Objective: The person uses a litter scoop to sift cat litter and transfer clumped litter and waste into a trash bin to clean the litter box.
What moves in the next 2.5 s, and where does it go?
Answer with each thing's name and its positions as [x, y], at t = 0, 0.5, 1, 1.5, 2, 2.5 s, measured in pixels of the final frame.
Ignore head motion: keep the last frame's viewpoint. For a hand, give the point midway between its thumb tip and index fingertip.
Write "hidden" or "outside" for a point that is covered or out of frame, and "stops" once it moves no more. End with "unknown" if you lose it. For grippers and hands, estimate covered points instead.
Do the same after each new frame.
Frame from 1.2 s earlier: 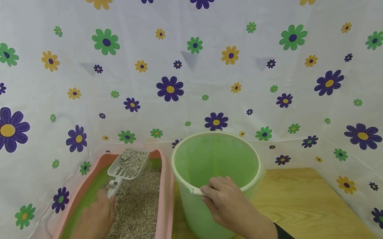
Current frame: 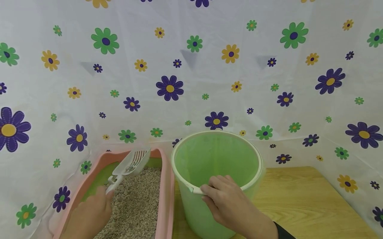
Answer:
white slotted litter scoop: [129, 165] [125, 169] [117, 173] [125, 180] [146, 162] [172, 139]
left hand: [109, 190] [106, 194] [96, 197] [104, 203] unknown

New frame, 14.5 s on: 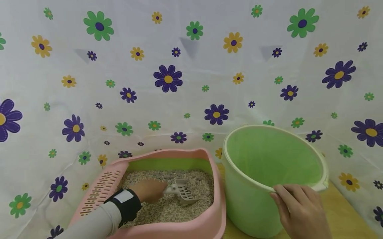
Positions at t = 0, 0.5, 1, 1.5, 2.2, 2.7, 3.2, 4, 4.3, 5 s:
white slotted litter scoop: [181, 191] [177, 188] [173, 176] [174, 163] [173, 168] [176, 175] [173, 170] [170, 165] [185, 143] [252, 146]
left hand: [158, 189] [153, 187] [144, 184] [148, 176] [140, 173] [146, 187] [144, 179] [143, 176] [155, 154] [220, 138]

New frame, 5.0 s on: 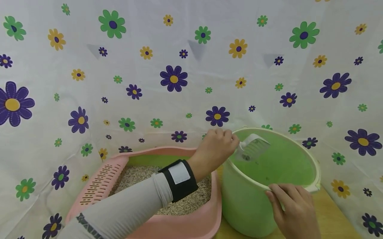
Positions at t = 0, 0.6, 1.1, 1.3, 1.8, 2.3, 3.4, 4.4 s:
white slotted litter scoop: [251, 147] [238, 136] [171, 172] [172, 182] [185, 181] [191, 181] [174, 156] [175, 172]
left hand: [221, 137] [195, 143] [145, 172] [147, 178] [164, 174] [164, 176] [148, 165] [143, 176]

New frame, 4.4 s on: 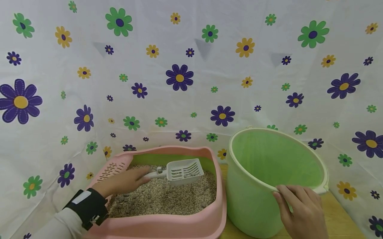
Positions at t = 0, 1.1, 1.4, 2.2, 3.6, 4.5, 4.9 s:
white slotted litter scoop: [180, 171] [190, 142] [228, 130] [248, 137] [190, 186] [179, 168] [177, 151]
left hand: [148, 175] [157, 149] [189, 136] [205, 135] [165, 176] [150, 169] [150, 161]

